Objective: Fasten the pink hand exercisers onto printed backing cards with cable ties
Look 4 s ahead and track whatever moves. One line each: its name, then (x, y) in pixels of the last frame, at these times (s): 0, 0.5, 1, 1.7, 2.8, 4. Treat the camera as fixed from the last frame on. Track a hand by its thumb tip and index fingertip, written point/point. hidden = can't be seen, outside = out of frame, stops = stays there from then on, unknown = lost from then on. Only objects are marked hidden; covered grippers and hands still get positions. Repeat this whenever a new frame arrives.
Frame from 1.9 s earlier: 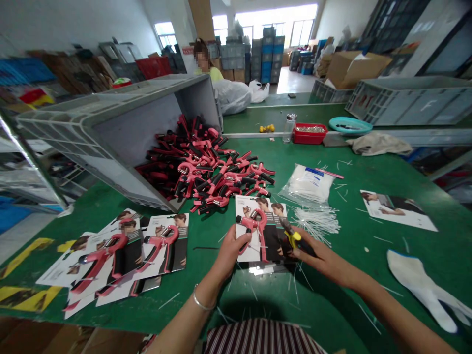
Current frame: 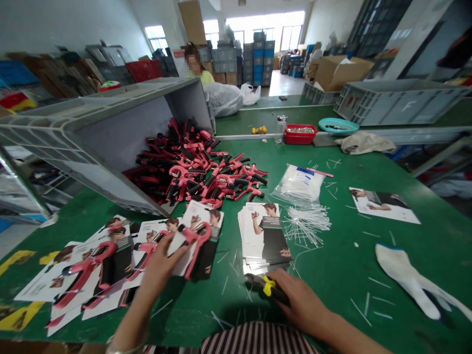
pink hand exerciser tied on a printed card: (195, 239) (152, 249) (99, 262) (102, 258) stops
printed backing card: (265, 233) (265, 233) (265, 233) (263, 228) (257, 229) (256, 236)
white cable tie: hidden hidden (305, 202) (267, 238) (273, 242) (262, 231)
pink hand exerciser tied on a printed card: (91, 270) (91, 270) (49, 261) (59, 253) stops
right hand: (276, 298)/(265, 279) (300, 220)/(297, 218) (308, 203)/(307, 206) (270, 246)/(271, 249) (278, 232)/(276, 231) (258, 229)/(254, 230)

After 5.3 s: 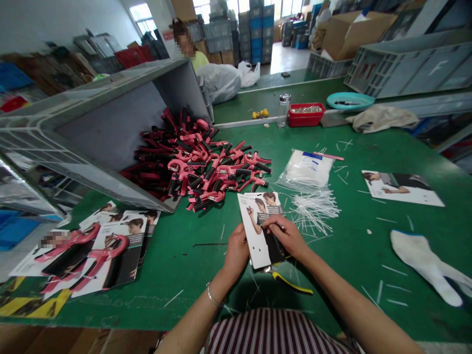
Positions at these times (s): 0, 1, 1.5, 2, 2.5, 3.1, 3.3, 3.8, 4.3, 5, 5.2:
printed backing card: (263, 228) (261, 227) (259, 225) (254, 218) (260, 216) (261, 219) (257, 224) (263, 223) (248, 222) (272, 247) (269, 243)
left hand: (255, 237)/(261, 233) (251, 232)/(253, 230) (253, 228)/(250, 219) (254, 223)/(254, 215) (259, 226)/(260, 213) (256, 221)/(259, 218) (256, 225)/(254, 216) (252, 229)/(248, 219) (231, 222)/(231, 215) (256, 217)/(258, 220) (257, 214)/(259, 218)
right hand: (270, 225)/(264, 227) (263, 228)/(256, 226) (264, 227)/(257, 224) (267, 225)/(260, 220) (268, 221)/(265, 218) (267, 224)/(266, 225) (267, 224)/(265, 226) (296, 235)/(292, 231) (313, 209)/(314, 213) (283, 220)/(279, 216) (276, 220)/(270, 217)

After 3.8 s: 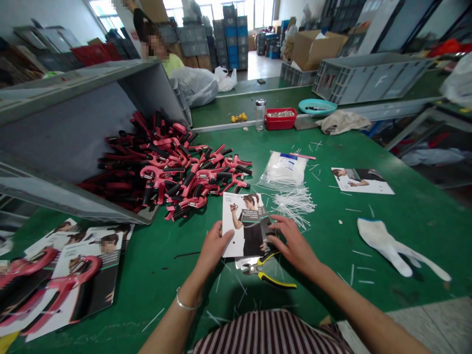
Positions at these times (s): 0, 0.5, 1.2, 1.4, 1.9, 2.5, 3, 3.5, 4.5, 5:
printed backing card: (245, 225) (231, 226) (254, 248) (251, 245) (249, 230) (248, 226) (252, 226) (248, 235) (253, 245) (253, 246)
white cable tie: hidden hidden (253, 219) (256, 221) (253, 209) (248, 213) (249, 198) (244, 209) (256, 233) (257, 234)
left hand: (234, 232)/(231, 223) (212, 228)/(212, 220) (238, 220)/(241, 223) (238, 216)/(241, 220) (234, 202)/(237, 207) (232, 200)/(236, 204) (230, 210)/(230, 211) (224, 237)/(228, 237) (230, 236)/(236, 233) (229, 240)/(236, 238)
right hand: (277, 233)/(273, 230) (291, 207)/(293, 211) (262, 221)/(258, 217) (256, 221)/(250, 219) (249, 206)/(245, 203) (245, 210)/(240, 208) (240, 203)/(242, 204) (235, 212)/(239, 211) (238, 223)/(236, 222) (239, 228)/(235, 224)

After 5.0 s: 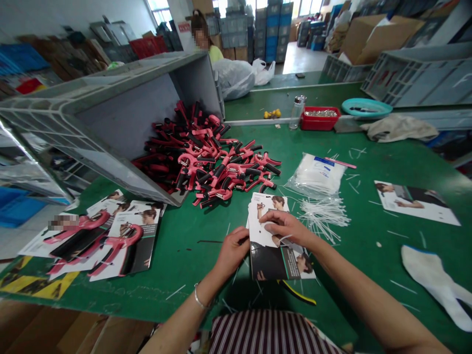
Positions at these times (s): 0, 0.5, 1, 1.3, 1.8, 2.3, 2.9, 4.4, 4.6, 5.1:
printed backing card: (279, 250) (277, 254) (276, 254) (275, 254) (274, 259) (274, 260) (282, 262) (283, 292) (280, 292) (275, 273)
white cable tie: (284, 238) (281, 243) (279, 245) (278, 247) hidden hidden (274, 268) (271, 267) (263, 286) hidden
left hand: (254, 238)/(261, 237) (254, 239)/(259, 238) (252, 240)/(258, 240) (251, 241)/(256, 240) (252, 244)/(257, 245) (248, 235)/(250, 228) (260, 242)/(262, 232) (264, 269)/(267, 265) (260, 260)/(261, 256) (252, 243)/(253, 240)
right hand: (266, 228)/(261, 223) (264, 232)/(259, 225) (262, 235)/(258, 227) (262, 235)/(257, 227) (261, 237)/(257, 231) (256, 246)/(256, 238) (267, 250)/(265, 251) (276, 261)/(273, 260) (275, 263)/(271, 260) (276, 231)/(272, 225)

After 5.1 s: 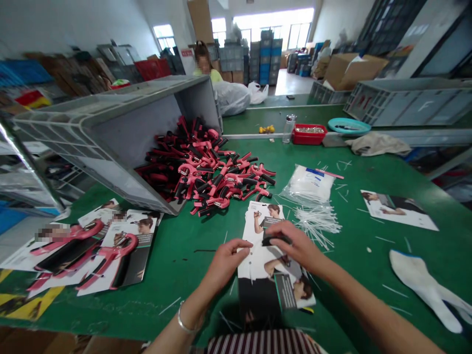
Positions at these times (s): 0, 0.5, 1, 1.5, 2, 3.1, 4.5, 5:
printed backing card: (273, 277) (270, 236) (275, 232) (279, 244) (272, 242) (271, 227) (271, 239) (271, 240)
pink and black hand exerciser: hidden (242, 192) (273, 178) (315, 202) (284, 199) (272, 223) (275, 229) (275, 229)
left hand: (250, 248)/(251, 246) (255, 252)/(250, 241) (239, 236)/(240, 228) (260, 246)/(255, 227) (253, 245)/(246, 225) (264, 219)/(267, 213) (275, 218)/(279, 218) (275, 219)/(279, 219)
right hand: (272, 236)/(269, 231) (251, 195)/(244, 193) (278, 183)/(277, 181) (327, 205)/(333, 209) (298, 205)/(306, 206) (283, 229)/(281, 229) (276, 227)/(276, 231) (275, 226)/(275, 230)

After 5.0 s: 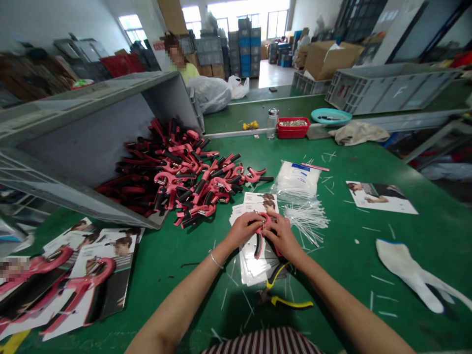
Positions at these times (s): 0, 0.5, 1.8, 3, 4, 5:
printed backing card: (260, 246) (260, 242) (258, 232) (258, 232) (258, 232) (261, 230)
left hand: (262, 223)/(266, 223) (264, 223)/(263, 226) (242, 248)/(245, 243) (261, 249)/(262, 248) (258, 250)/(257, 258) (257, 253)/(256, 245)
right hand: (263, 230)/(264, 234) (265, 225)/(262, 219) (262, 247)/(262, 248) (269, 244)/(273, 249) (262, 252)/(264, 257) (266, 251)/(264, 253)

